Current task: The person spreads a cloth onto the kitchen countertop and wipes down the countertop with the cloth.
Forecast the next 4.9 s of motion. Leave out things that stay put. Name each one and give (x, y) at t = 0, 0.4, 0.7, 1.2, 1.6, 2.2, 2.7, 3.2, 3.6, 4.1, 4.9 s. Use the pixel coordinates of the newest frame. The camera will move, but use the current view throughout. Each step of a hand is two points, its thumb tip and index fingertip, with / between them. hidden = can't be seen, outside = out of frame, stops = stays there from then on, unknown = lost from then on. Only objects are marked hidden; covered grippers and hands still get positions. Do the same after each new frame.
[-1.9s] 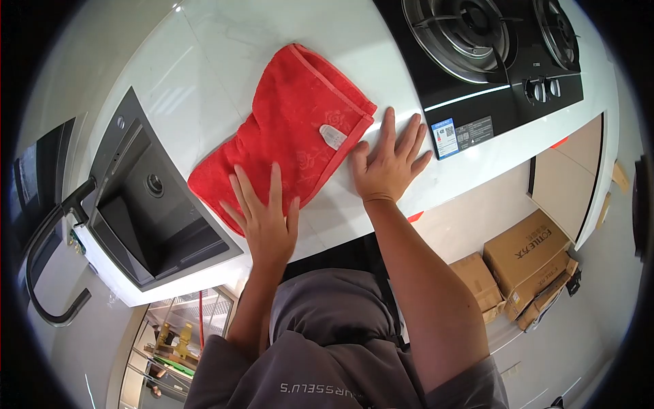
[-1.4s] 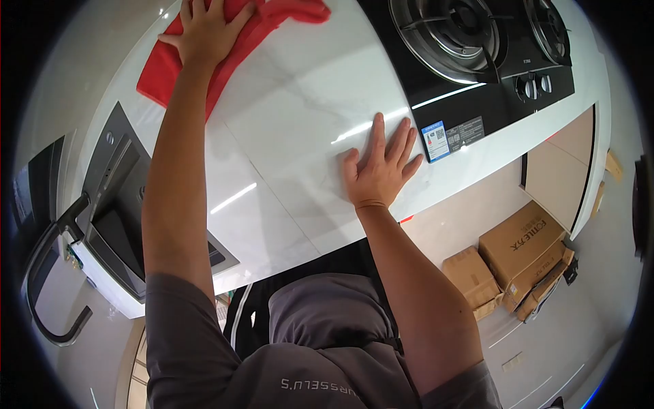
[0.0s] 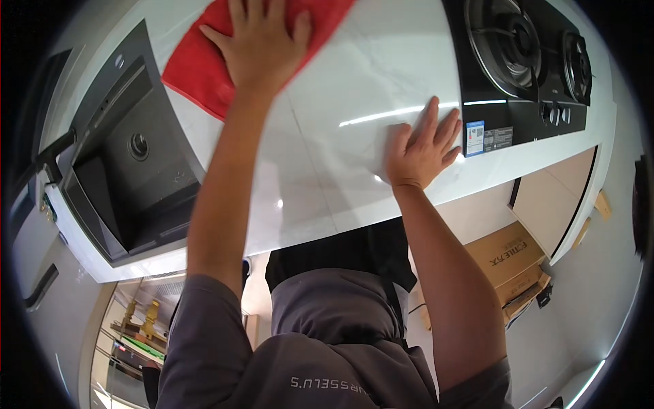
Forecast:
red cloth: (250, 41) (286, 94) (280, 85) (279, 100) (283, 99) (283, 99) (288, 69) (303, 167) outside (231, 73) (217, 93)
left hand: (305, 17)/outside (318, 101)/(296, 62) (313, 107)/(291, 70) (268, 159)/(229, 145) (269, 159)/(232, 147) (357, 233)/(363, 227) (348, 158)/(340, 145) (408, 253)/(416, 240) (435, 241)/(439, 231) (427, 223)/(429, 211) (433, 205)/(441, 192)
right hand: (405, 127)/(436, 99) (408, 127)/(435, 99) (412, 127)/(436, 100) (407, 127)/(436, 103) (406, 127)/(439, 104) (345, 170)/(333, 126) (271, 77)/(274, 1) (329, 203)/(289, 157) outside (270, 76)/(231, 47) (236, 110)/(214, 85)

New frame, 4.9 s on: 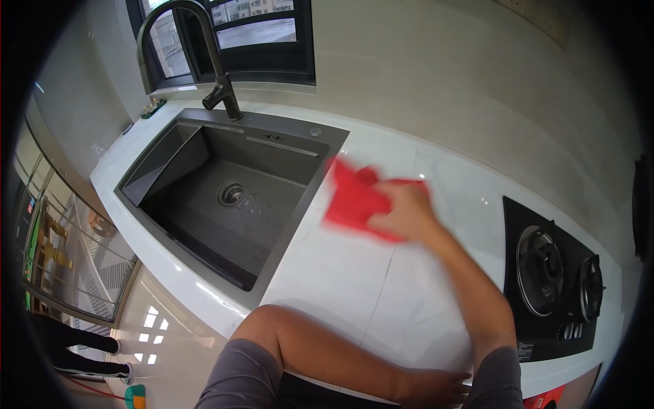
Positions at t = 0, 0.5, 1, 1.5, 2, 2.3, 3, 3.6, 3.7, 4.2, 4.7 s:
red cloth: (370, 201) (457, 160) (314, 264) (422, 175) (381, 186) (442, 170) (455, 157) (362, 193) (426, 155) (315, 254) (444, 200)
left hand: (444, 408)/(456, 397) outside/(442, 407) outside/(443, 406) (458, 390)/(469, 382) (450, 391)/(464, 378) (455, 390)/(475, 376) (452, 389)/(467, 378) (453, 389)/(467, 377) (454, 387)/(469, 375) (452, 390)/(468, 378) (449, 396)/(460, 392)
right hand: (371, 220)/(372, 196) (461, 167)/(479, 158) (340, 286)/(325, 250) (414, 191)/(425, 167) (403, 191)/(403, 165) (439, 183)/(453, 159) (451, 170)/(469, 155) (385, 198)/(386, 171) (439, 170)/(453, 154) (324, 290)/(315, 266) (455, 223)/(467, 204)

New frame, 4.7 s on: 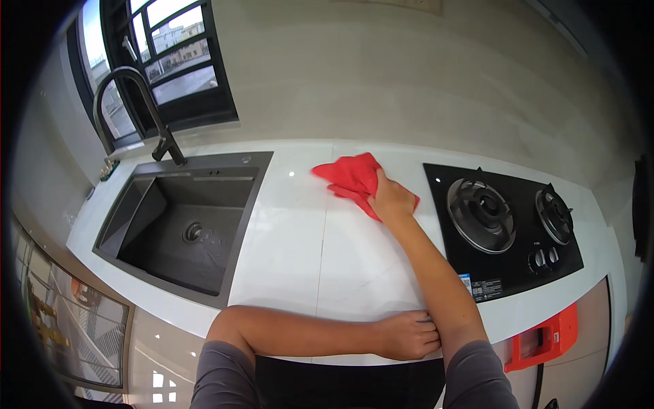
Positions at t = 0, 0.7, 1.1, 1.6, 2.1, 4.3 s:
red cloth: (358, 181) (367, 221) (345, 181) (357, 295) (352, 168) (365, 227)
left hand: (422, 347)/(432, 341) (384, 227)/(379, 206) (366, 185)/(349, 169) (389, 357)/(376, 301) (379, 200)/(362, 162) (336, 249)/(350, 227)
right hand: (373, 196)/(379, 178) (599, 214)/(588, 219) unknown

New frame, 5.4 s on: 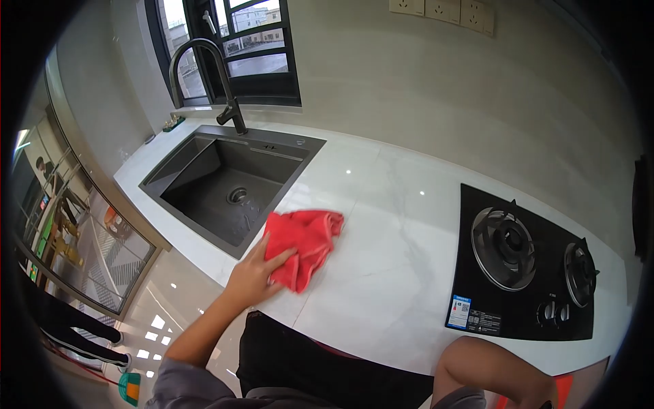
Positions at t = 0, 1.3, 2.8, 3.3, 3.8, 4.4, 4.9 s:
red cloth: (300, 244) (383, 280) (346, 169) (354, 174) (327, 258) (392, 165) (375, 269)
left hand: (283, 283)/(295, 250) (366, 326)/(391, 288) (325, 195)/(332, 173) (344, 211)/(347, 187) (325, 313)/(330, 269) (403, 196)/(404, 170) (359, 336)/(386, 299)

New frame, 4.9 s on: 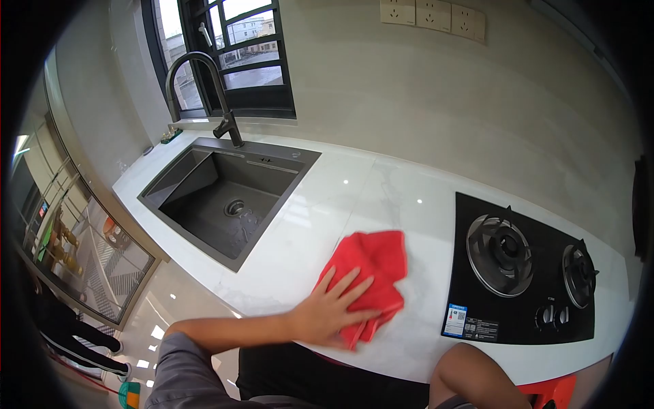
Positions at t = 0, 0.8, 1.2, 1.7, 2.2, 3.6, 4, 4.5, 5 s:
red cloth: (366, 281) (414, 196) (404, 215) (361, 287) (361, 272) (346, 174) (300, 193) (290, 204) (351, 181)
left hand: (355, 346)/(381, 310) (437, 214)/(429, 191) (402, 261)/(407, 236) (358, 372)/(371, 368) (360, 385)/(369, 381) (356, 380)/(370, 375) (358, 382)/(372, 377) (361, 383)/(370, 379) (359, 383)/(378, 380)
right hand: outside outside outside (414, 332)/(418, 309) (351, 264)/(378, 262) (337, 180)/(358, 163) (300, 213)/(308, 194) (331, 200)/(329, 175) (341, 199)/(355, 186)

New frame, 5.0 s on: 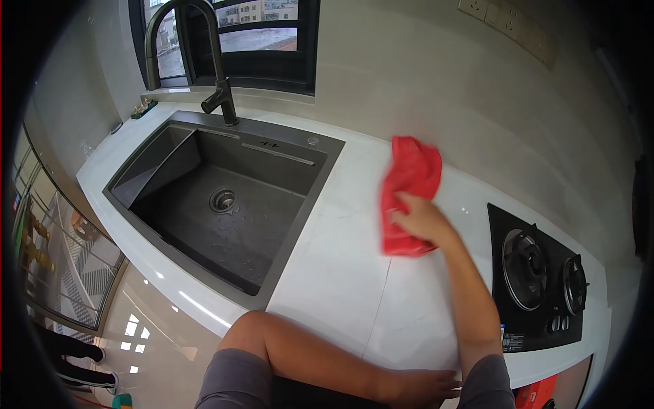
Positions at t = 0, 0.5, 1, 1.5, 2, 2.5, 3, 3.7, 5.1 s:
red cloth: (410, 192) (339, 224) (436, 199) (396, 224) (445, 230) (408, 231) (390, 262) (421, 240) (457, 205)
left hand: outside/(442, 405) outside/(434, 405) outside/(449, 404) outside/(426, 406) outside/(425, 406) outside/(423, 406) outside/(426, 406) outside/(462, 393) outside/(456, 399)
right hand: (393, 213)/(403, 194) (377, 240)/(368, 207) (409, 222)/(427, 229) (423, 268)/(431, 233) (420, 268)/(432, 250) (443, 238)/(447, 219) (386, 312)/(374, 282) (399, 288)/(397, 256) (459, 229)/(473, 221)

